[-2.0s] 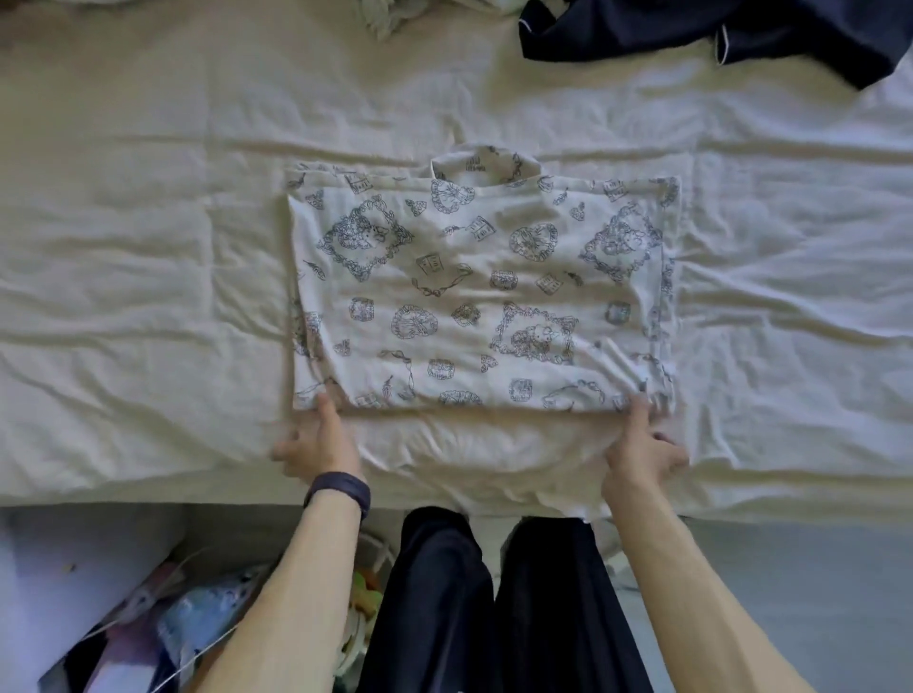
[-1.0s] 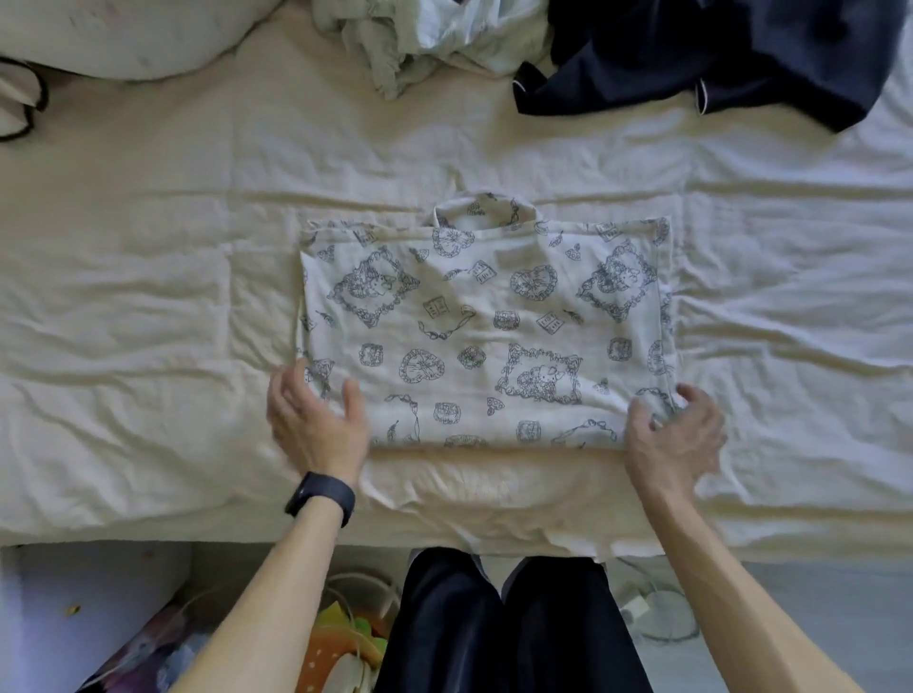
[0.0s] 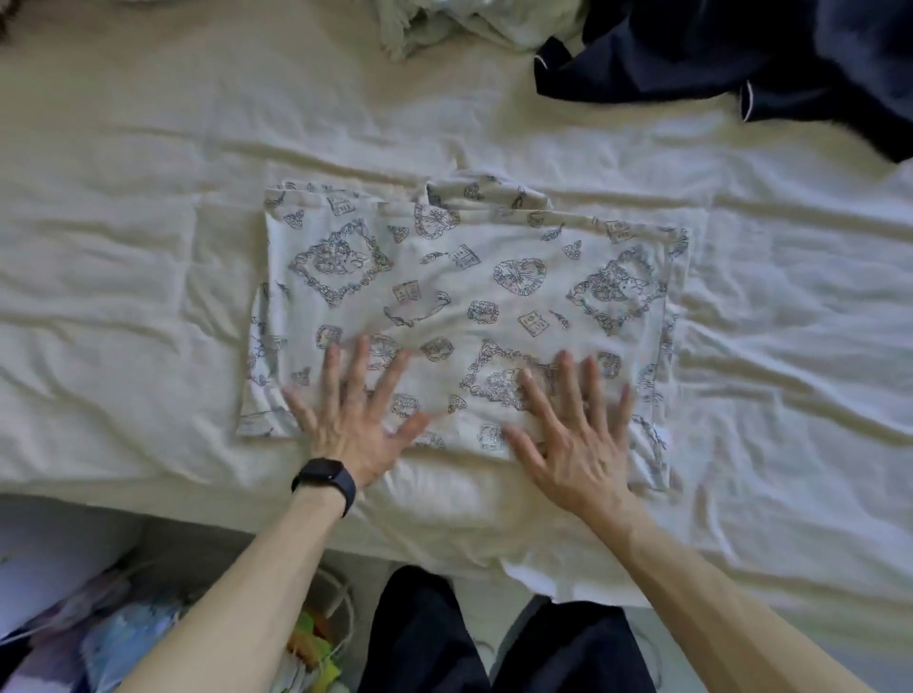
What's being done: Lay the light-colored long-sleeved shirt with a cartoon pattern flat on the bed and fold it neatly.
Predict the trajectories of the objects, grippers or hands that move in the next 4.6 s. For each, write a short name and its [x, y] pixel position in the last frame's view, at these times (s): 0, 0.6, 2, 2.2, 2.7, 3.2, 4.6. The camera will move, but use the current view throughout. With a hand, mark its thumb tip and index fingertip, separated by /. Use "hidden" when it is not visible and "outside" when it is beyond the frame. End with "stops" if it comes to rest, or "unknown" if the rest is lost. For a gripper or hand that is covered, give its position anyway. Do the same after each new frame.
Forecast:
light cartoon-patterned shirt: [468, 326] [469, 329] [341, 325] [305, 341] [285, 335] [347, 320] [365, 319]
left hand: [426, 411]/[403, 348] [646, 504]/[654, 470] [330, 392]/[332, 402] [249, 416]/[253, 434] [235, 418]/[226, 398] [303, 237]/[297, 233] [379, 332]/[384, 272]
right hand: [506, 426]/[524, 367] [656, 340]/[674, 351] [438, 228]/[441, 192] [284, 220]/[301, 210] [233, 271]/[251, 254] [421, 287]/[439, 305] [386, 356]/[426, 314]

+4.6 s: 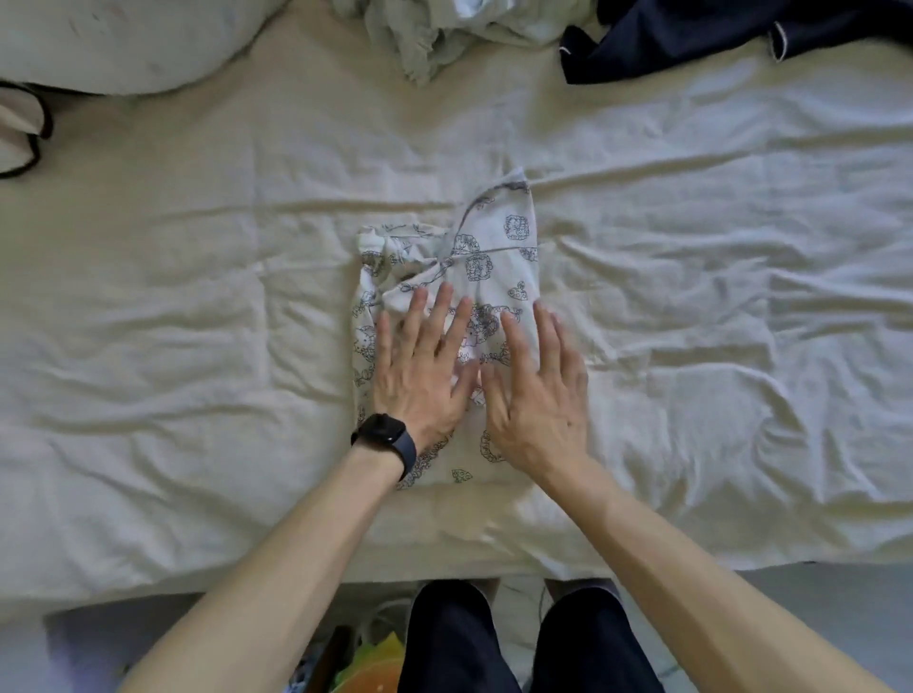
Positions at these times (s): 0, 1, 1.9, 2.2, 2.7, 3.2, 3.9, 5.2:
light cartoon-patterned shirt: [459, 343] [442, 343] [495, 562] [500, 606] [481, 476] [471, 428] [483, 419] [482, 431]
left hand: [474, 353]/[465, 293] [406, 439]/[363, 439] [416, 672]/[384, 645] [407, 681]/[419, 668] [376, 436]/[379, 452] [377, 388]/[375, 397] [478, 439]/[442, 386] [408, 440]/[394, 404]
right hand: [493, 374]/[518, 324] [511, 424]/[533, 421] [591, 649]/[619, 626] [609, 677]/[613, 643] [563, 429]/[576, 439] [550, 350]/[561, 376] [504, 397]/[531, 348] [551, 417]/[554, 381]

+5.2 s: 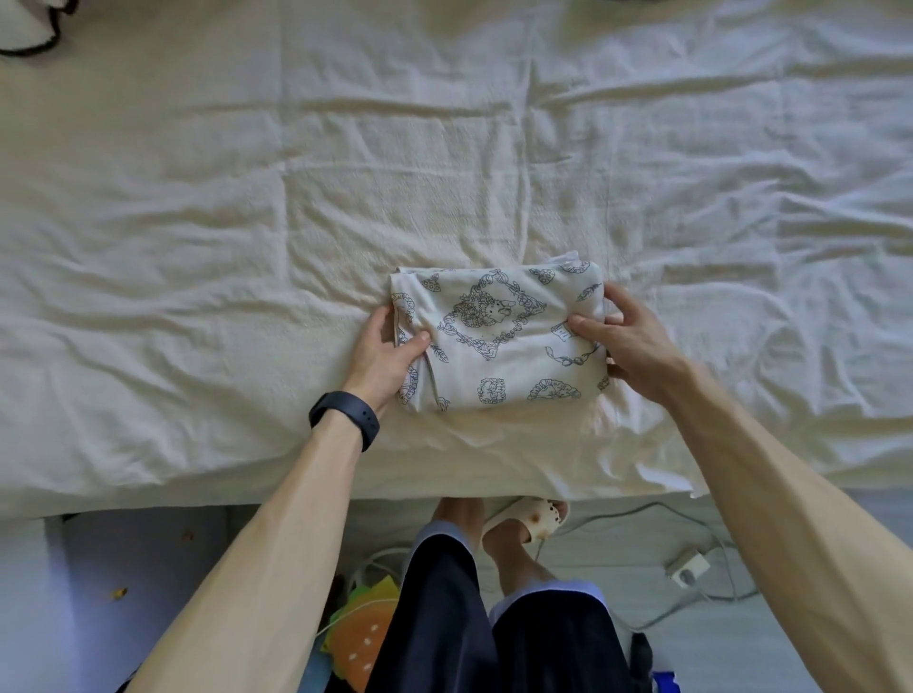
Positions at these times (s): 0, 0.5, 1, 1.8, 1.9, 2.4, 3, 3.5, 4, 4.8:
light cartoon-patterned shirt: [499, 336] [606, 342] outside hidden hidden hidden hidden hidden hidden outside
left hand: [426, 342]/[412, 309] [515, 317]/[497, 252] outside unknown
right hand: [568, 323]/[572, 289] [709, 356]/[721, 315] unknown

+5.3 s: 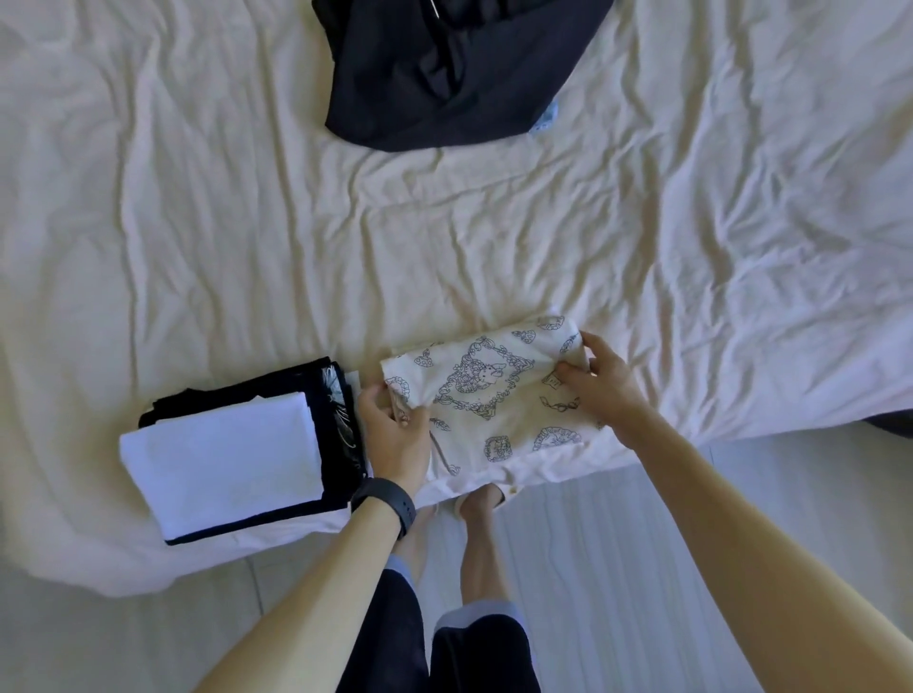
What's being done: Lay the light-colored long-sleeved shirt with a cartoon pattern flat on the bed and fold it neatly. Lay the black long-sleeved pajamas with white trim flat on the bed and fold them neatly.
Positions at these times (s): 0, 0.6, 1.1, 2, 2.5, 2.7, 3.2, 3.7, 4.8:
black pajama top with white trim: [449, 64] [449, 64] [449, 64] [449, 64] [449, 64] [449, 64] [449, 64] [449, 64] [453, 2]
left hand: [417, 408]/[390, 386] [507, 408]/[485, 352] [470, 411]/[419, 355] unknown
right hand: [561, 367]/[568, 335] [517, 361]/[516, 323] [554, 349]/[584, 316] unknown

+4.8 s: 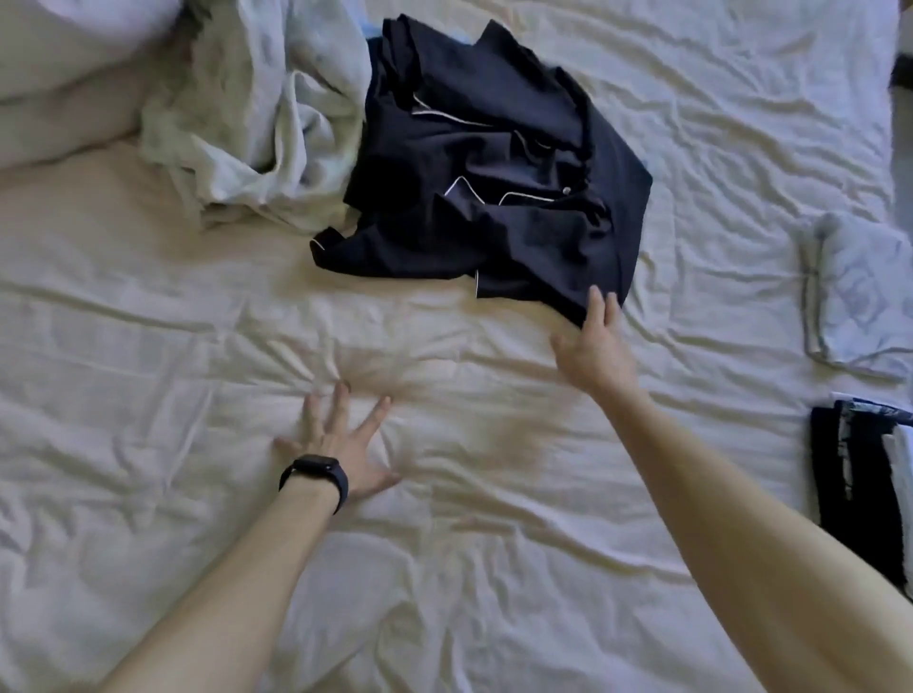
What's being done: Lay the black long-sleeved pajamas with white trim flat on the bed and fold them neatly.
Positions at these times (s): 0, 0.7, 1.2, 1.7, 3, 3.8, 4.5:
black pajama top with white trim: [506, 193] [472, 221] [380, 194] outside [475, 255] outside outside
left hand: [401, 463]/[384, 392] [441, 509]/[437, 306] unknown
right hand: [556, 339]/[592, 293] [510, 406]/[493, 420] unknown

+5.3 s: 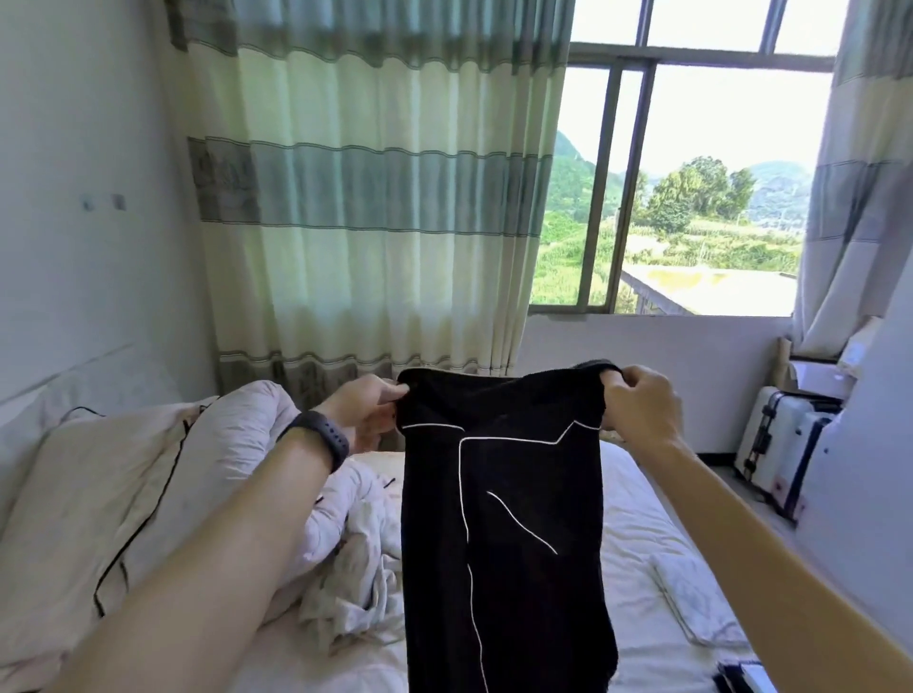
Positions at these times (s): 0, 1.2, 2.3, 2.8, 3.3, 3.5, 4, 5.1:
black pajama top with white trim: [504, 529] outside outside outside outside outside outside outside
left hand: [415, 396]/[418, 403] outside [322, 657]/[318, 654] outside outside outside outside outside
right hand: [608, 370]/[598, 391] [598, 600]/[577, 607] [474, 666]/[483, 653] outside outside outside outside outside

